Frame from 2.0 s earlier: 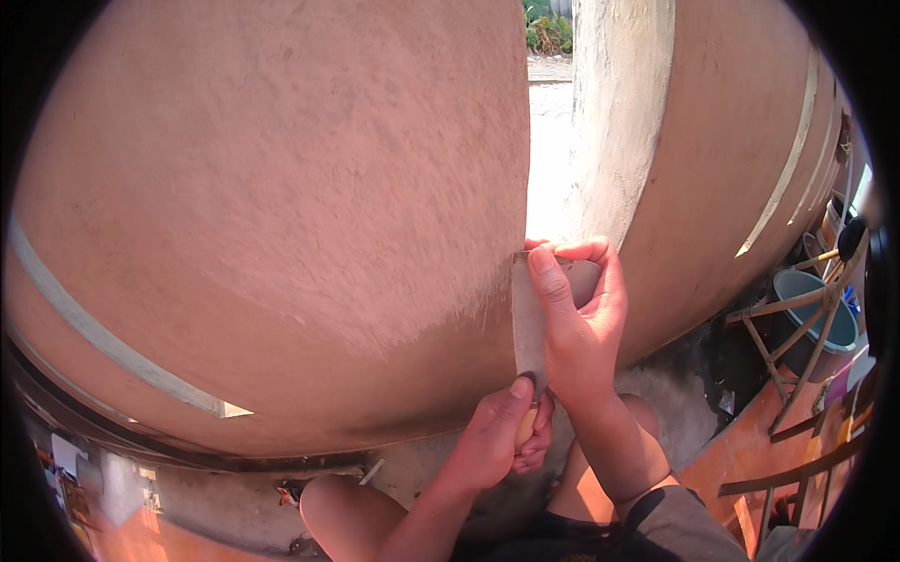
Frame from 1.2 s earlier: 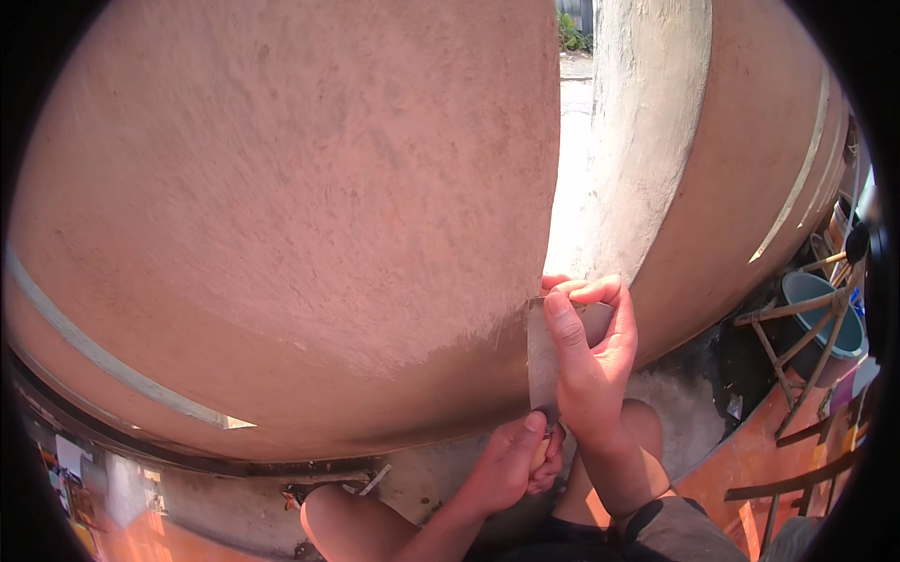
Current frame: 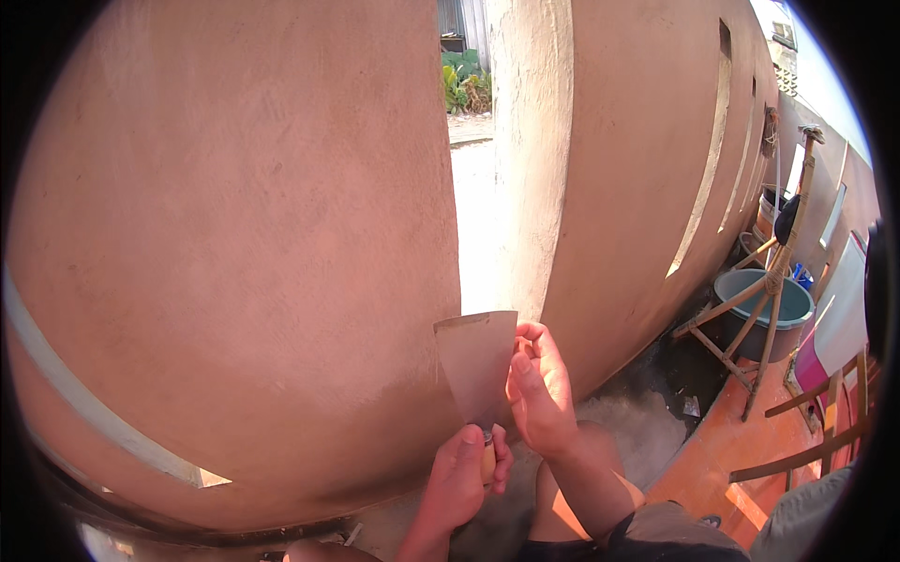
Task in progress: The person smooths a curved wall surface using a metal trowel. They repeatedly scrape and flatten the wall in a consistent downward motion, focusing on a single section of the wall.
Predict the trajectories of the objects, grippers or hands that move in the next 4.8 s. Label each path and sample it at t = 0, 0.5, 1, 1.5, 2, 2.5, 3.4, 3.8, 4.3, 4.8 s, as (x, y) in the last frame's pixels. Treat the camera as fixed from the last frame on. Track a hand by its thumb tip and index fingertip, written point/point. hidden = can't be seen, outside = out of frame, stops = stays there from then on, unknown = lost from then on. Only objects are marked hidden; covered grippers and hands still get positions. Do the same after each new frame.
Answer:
metal scraper with wooden handle: (480, 391) (588, 382) (509, 401) (514, 392) (514, 388) (512, 386) (507, 386) (504, 381) (504, 371) (483, 398)
left hand: (476, 421)/(506, 450) (509, 409)/(511, 415) (490, 365)/(525, 400) (490, 358)/(526, 394) (492, 353)/(528, 389) (489, 353)/(526, 385) (484, 351)/(523, 386) (479, 345)/(521, 375) (476, 336)/(527, 351) (456, 359)/(502, 372)
right hand: (518, 353)/(506, 341) (570, 397)/(541, 411) (504, 434)/(482, 439) (504, 428)/(485, 433) (506, 424)/(485, 430) (505, 421)/(488, 428) (499, 416)/(485, 427) (497, 412)/(481, 426) (504, 405)/(491, 423) (479, 419)/(468, 432)

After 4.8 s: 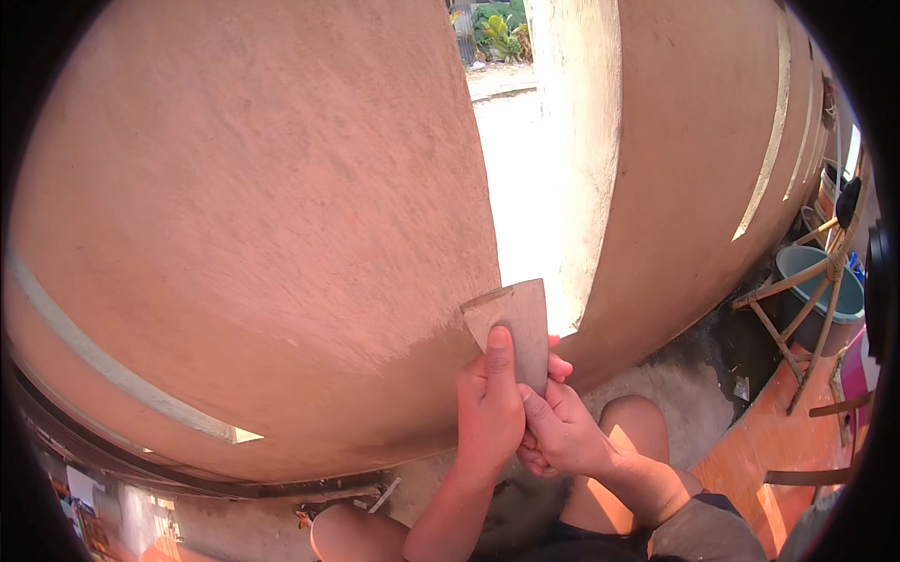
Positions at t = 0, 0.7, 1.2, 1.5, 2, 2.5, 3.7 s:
metal scraper with wooden handle: (523, 361) (545, 337) (533, 327) (537, 352) (558, 334) (546, 343) (549, 338)
left hand: (493, 315)/(548, 332) (524, 304)/(574, 324) (502, 294)/(558, 300) (523, 329)/(545, 359) (613, 412)/(601, 366) (563, 381)/(556, 362) (556, 395)/(562, 365)
right hand: (518, 384)/(505, 398) (548, 366)/(551, 398) (539, 354)/(533, 380) (551, 406)/(532, 425) (545, 394)/(548, 374) (558, 419)/(545, 420) (554, 421)/(544, 421)

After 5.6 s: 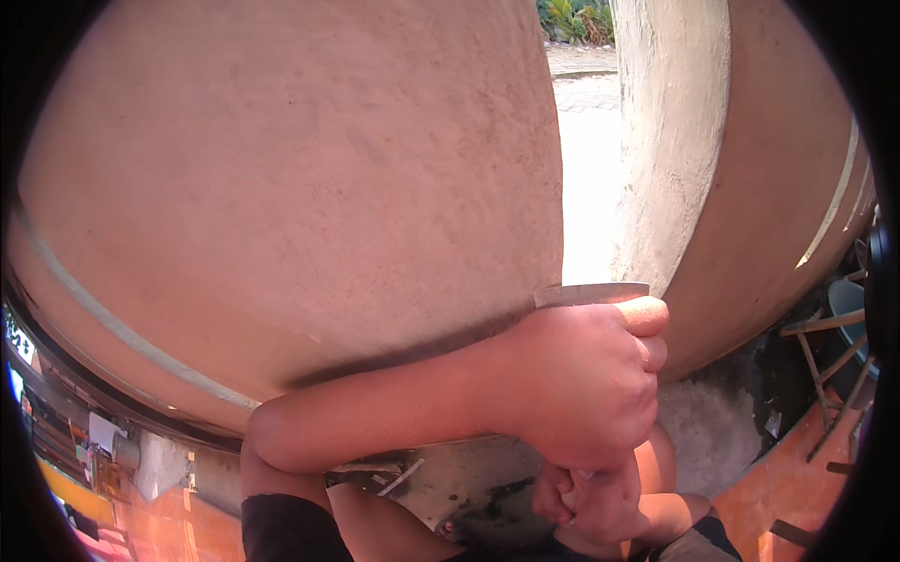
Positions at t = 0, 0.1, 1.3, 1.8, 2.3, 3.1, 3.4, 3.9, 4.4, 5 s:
metal scraper with wooden handle: (588, 372) (591, 370) (535, 426) (563, 410) (589, 392) (589, 386) stops
left hand: (591, 443)/(588, 408) (591, 443)/(590, 409) (567, 474)/(562, 459) (563, 479)/(561, 441) (594, 474)/(597, 463) (583, 467)/(601, 457) (579, 469)/(601, 458) (579, 464)/(602, 455) (577, 466)/(601, 455) (572, 464)/(594, 460)
right hand: (583, 451)/(562, 467) (582, 451)/(562, 469) (548, 475)/(529, 478) (565, 429)/(525, 435) (588, 339)/(622, 297) (579, 323)/(619, 297) (580, 320)/(616, 302) (578, 308)/(614, 296) stops

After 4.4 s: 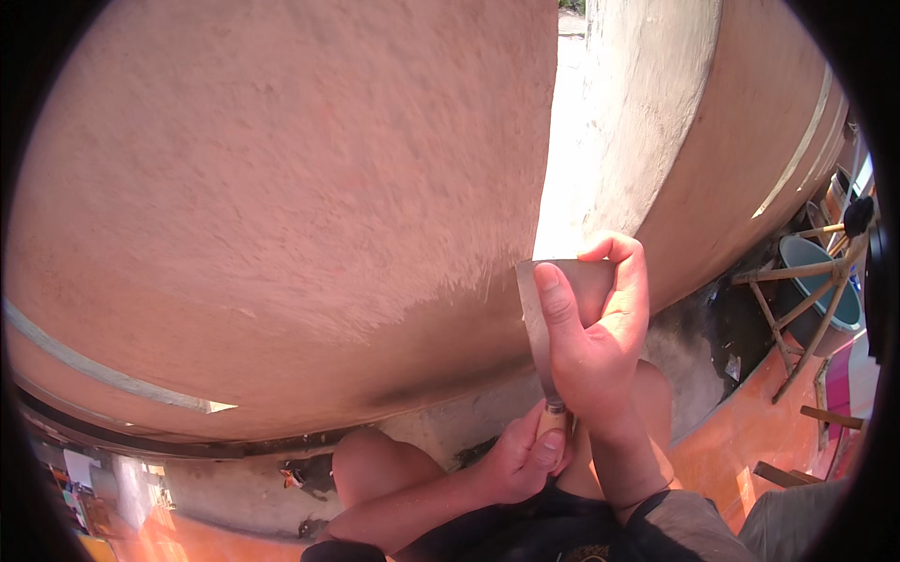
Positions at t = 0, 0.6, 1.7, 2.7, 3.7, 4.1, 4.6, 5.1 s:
left hand: (557, 434)/(577, 419) (552, 433)/(570, 425) (558, 426)/(573, 427) (556, 427)/(577, 419) (551, 423)/(565, 429) (551, 425)/(569, 428) (553, 420)/(572, 422) (538, 417)/(561, 414)

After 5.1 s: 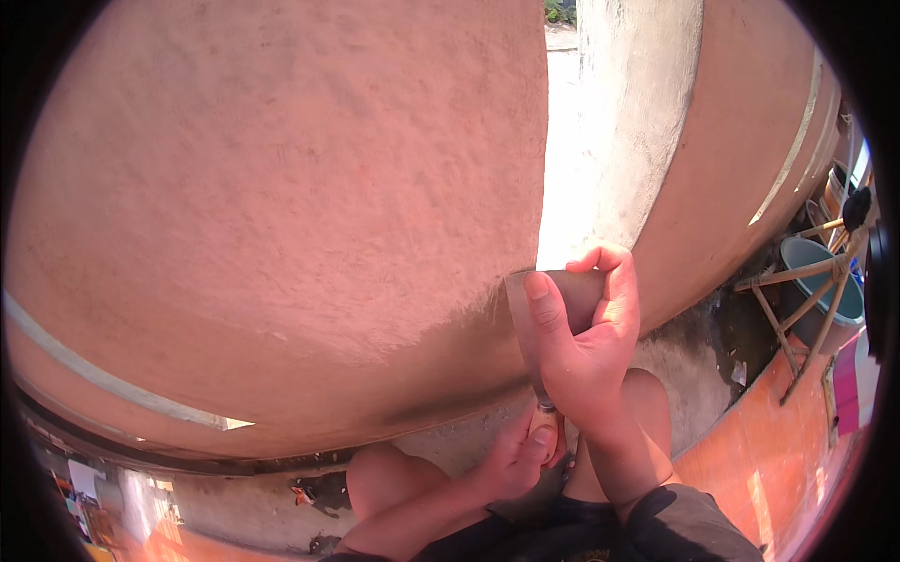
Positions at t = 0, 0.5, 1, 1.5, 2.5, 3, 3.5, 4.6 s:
left hand: (545, 427)/(567, 425) (546, 427)/(567, 427) (550, 431)/(567, 438) (550, 435)/(569, 435) (548, 432)/(564, 434) (548, 429)/(565, 432) (544, 433)/(565, 436) (542, 434)/(561, 444)
right hand: (539, 280)/(576, 269) (541, 273)/(577, 266) (544, 276)/(577, 267) (537, 285)/(574, 273) (538, 264)/(576, 257) (539, 260)/(575, 253) (540, 272)/(571, 267) (543, 277)/(565, 287)

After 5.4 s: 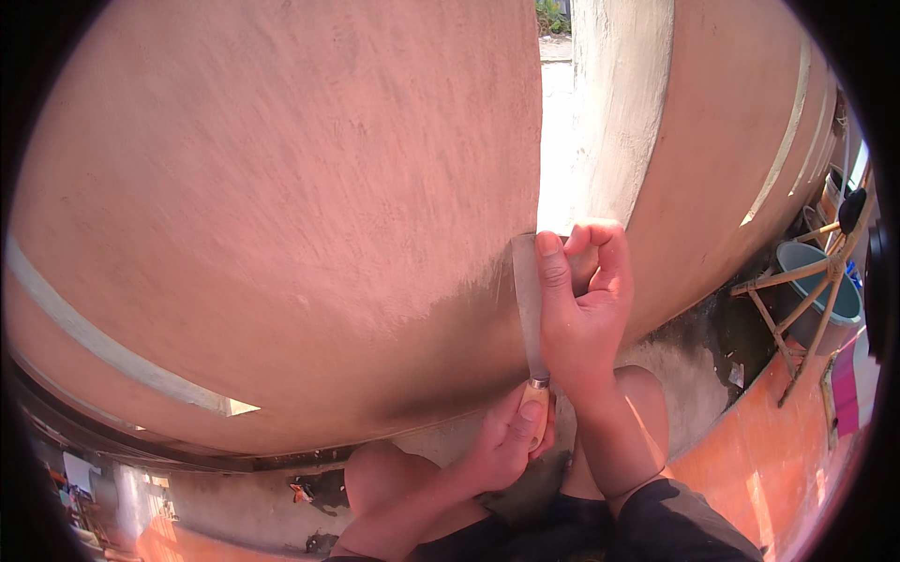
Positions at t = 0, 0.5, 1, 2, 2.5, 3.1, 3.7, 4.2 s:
metal scraper with wooden handle: (541, 327) (547, 326) (543, 340) (543, 354) (541, 351) (545, 353) (542, 340) (539, 366)
right hand: (544, 249)/(561, 261) (546, 247)/(564, 260) (537, 259)/(555, 267) (539, 262)/(558, 280) (538, 262)/(557, 280) (544, 257)/(560, 277) (539, 251)/(560, 279) (534, 268)/(554, 296)

